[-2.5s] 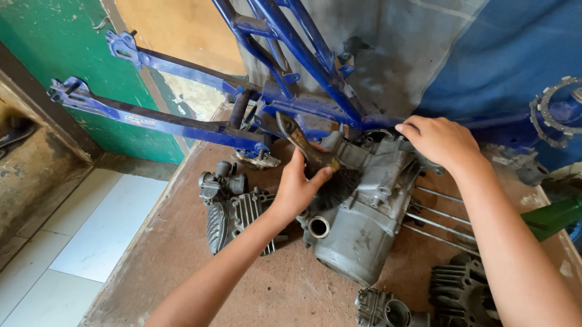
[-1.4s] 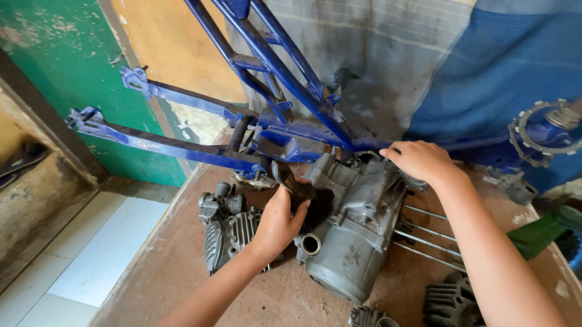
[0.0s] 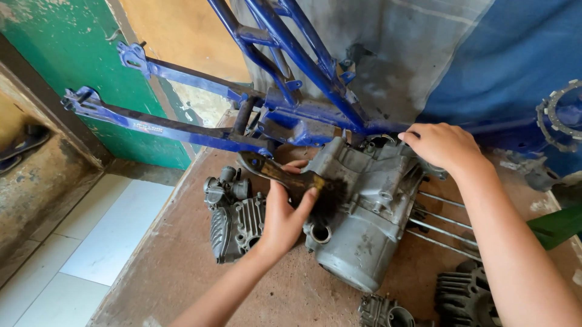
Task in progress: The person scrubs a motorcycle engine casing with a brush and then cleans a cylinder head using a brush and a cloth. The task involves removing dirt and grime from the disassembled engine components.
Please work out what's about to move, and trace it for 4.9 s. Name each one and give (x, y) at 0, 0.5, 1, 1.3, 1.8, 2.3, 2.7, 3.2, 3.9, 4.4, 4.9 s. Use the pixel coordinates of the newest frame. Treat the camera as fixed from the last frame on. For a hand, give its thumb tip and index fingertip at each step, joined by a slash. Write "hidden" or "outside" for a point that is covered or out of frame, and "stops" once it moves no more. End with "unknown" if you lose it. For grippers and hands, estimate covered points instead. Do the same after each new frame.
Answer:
paintbrush with black bristles: (296, 183) (288, 183) (280, 173) (281, 180) (278, 183) (286, 183) (260, 177) (260, 172) (267, 177) (271, 178) (273, 169)
left hand: (313, 192)/(299, 172) (303, 192)/(288, 174) (292, 181)/(283, 160) (296, 190)/(284, 170) (294, 188)/(283, 173) (301, 188)/(289, 171) (275, 184)/(265, 169) (274, 179)/(262, 163) (283, 184)/(272, 168) (283, 186)/(272, 169) (286, 181)/(279, 162)
right hand: (405, 132)/(412, 136) (405, 132)/(412, 137) (406, 132)/(413, 137) (406, 132)/(411, 139) (357, 134)/(370, 134) (345, 141)/(370, 137) (351, 144)/(376, 139) (349, 143)/(372, 137) stops

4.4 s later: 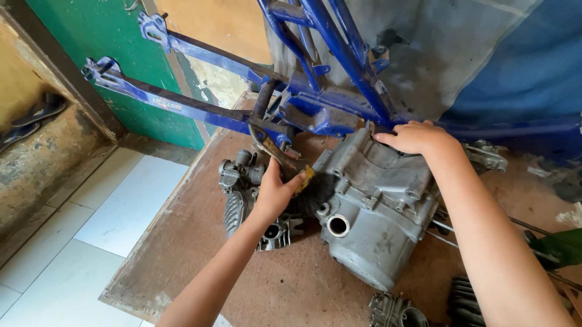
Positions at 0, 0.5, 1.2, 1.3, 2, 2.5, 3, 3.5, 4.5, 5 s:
paintbrush with black bristles: (291, 165) (294, 156) (279, 134) (294, 142) (280, 131) (313, 141) (313, 138) (303, 136) (281, 145) (279, 156)
left hand: (303, 175)/(292, 156) (307, 170)/(301, 150) (294, 141)/(285, 126) (309, 154)/(300, 135) (288, 146)/(288, 127) (313, 163)/(311, 136) (317, 156)/(313, 132) (309, 157)/(304, 147) (263, 229)/(254, 179) (260, 219)/(257, 178)
right hand: (374, 135)/(396, 132) (374, 134)/(395, 134) (376, 135)/(396, 133) (376, 135)/(396, 134) (375, 136)/(394, 131) (375, 137)/(395, 133) (375, 135)/(396, 131) (302, 155)/(298, 127) (277, 149)/(274, 141) (277, 163)/(275, 153)

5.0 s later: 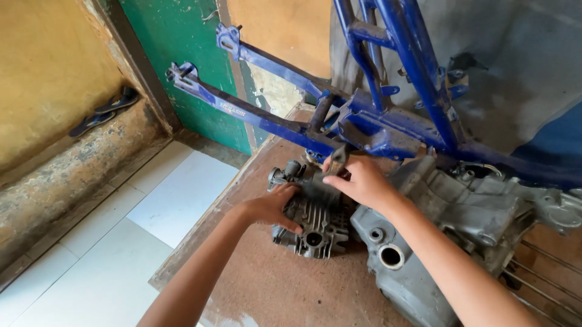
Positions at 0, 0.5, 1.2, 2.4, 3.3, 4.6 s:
left hand: (301, 238)/(300, 193) (302, 237)/(300, 194) (299, 221)/(306, 192) (305, 231)/(311, 195) stops

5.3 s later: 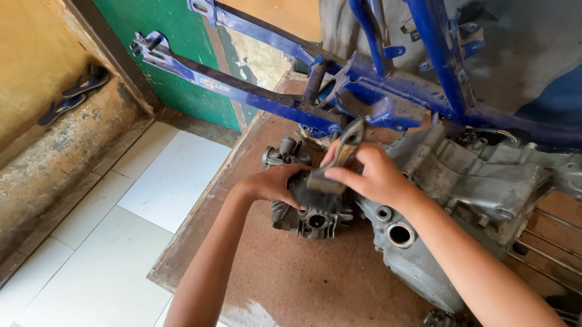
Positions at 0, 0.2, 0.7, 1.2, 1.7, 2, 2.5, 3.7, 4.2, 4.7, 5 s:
paintbrush with black bristles: (333, 168) (337, 149) (346, 139) (329, 140) (321, 135) (307, 137) (332, 130) (332, 132) (327, 138) (321, 139) (319, 145)
left hand: (306, 211)/(310, 172) (307, 212)/(309, 173) (307, 210)/(309, 172) (308, 213)/(305, 154) (296, 209)/(294, 157) (295, 204)/(296, 162) (304, 202)/(304, 161) (317, 183)/(326, 163) (315, 186)/(326, 165) stops
right hand: (322, 171)/(324, 158) (333, 152)/(334, 145) (339, 141)/(343, 130) (321, 143)/(329, 131) (313, 148)/(318, 129) (310, 147)/(312, 124) (322, 146)/(326, 123) (337, 149)/(341, 130) (332, 154)/(330, 131) (330, 153)/(331, 141) (324, 158)/(327, 144)

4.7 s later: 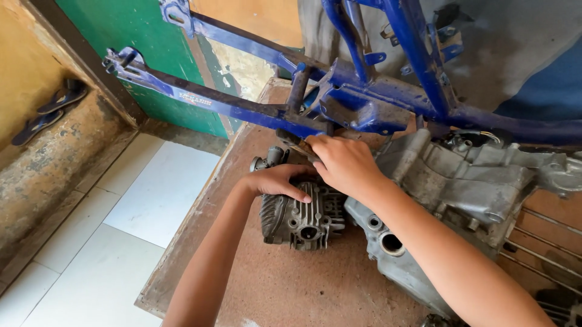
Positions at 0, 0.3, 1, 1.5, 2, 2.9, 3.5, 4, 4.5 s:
paintbrush with black bristles: (307, 151) (305, 157) (305, 156) (308, 156) (309, 156) (324, 134) (314, 138) (292, 159) (224, 172)
left hand: (306, 198)/(314, 175) (306, 200)/(314, 179) (305, 202)/(312, 179) (306, 201)/(310, 179) (263, 172)/(262, 153) (272, 192)/(252, 188) (282, 207)/(252, 187) (304, 190)/(292, 173) (244, 182)/(228, 175)
right hand: (317, 164)/(317, 151) (311, 169)/(313, 155) (306, 172)/(314, 162) (313, 170)/(319, 160) (300, 172)/(298, 153) (316, 151)/(323, 129) (306, 152)/(311, 136) (292, 165)/(293, 145) (312, 185)/(310, 179)

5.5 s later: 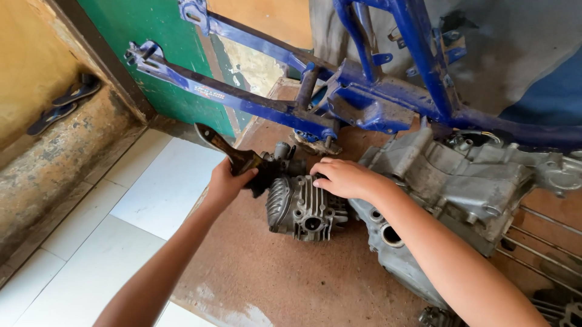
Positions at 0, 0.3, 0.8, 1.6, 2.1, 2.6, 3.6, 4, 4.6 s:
paintbrush with black bristles: (238, 161) (246, 161) (233, 164) (228, 189) (217, 193) (213, 187) (234, 162) (290, 143) (324, 138)
left hand: (260, 173)/(245, 165) (266, 174)/(255, 167) (248, 174)/(236, 168) (244, 199)/(232, 193) (240, 199)/(228, 197) (236, 192)/(227, 187) (249, 171)/(242, 160) (298, 164)/(286, 143) (283, 183)/(268, 168)
right hand: (317, 182)/(315, 177) (318, 182)/(316, 177) (317, 183)/(316, 178) (316, 183)/(315, 179) (314, 184)/(313, 179) (314, 182)/(313, 177) (310, 167)/(317, 166) (316, 152)/(321, 142) (316, 138)/(322, 129)

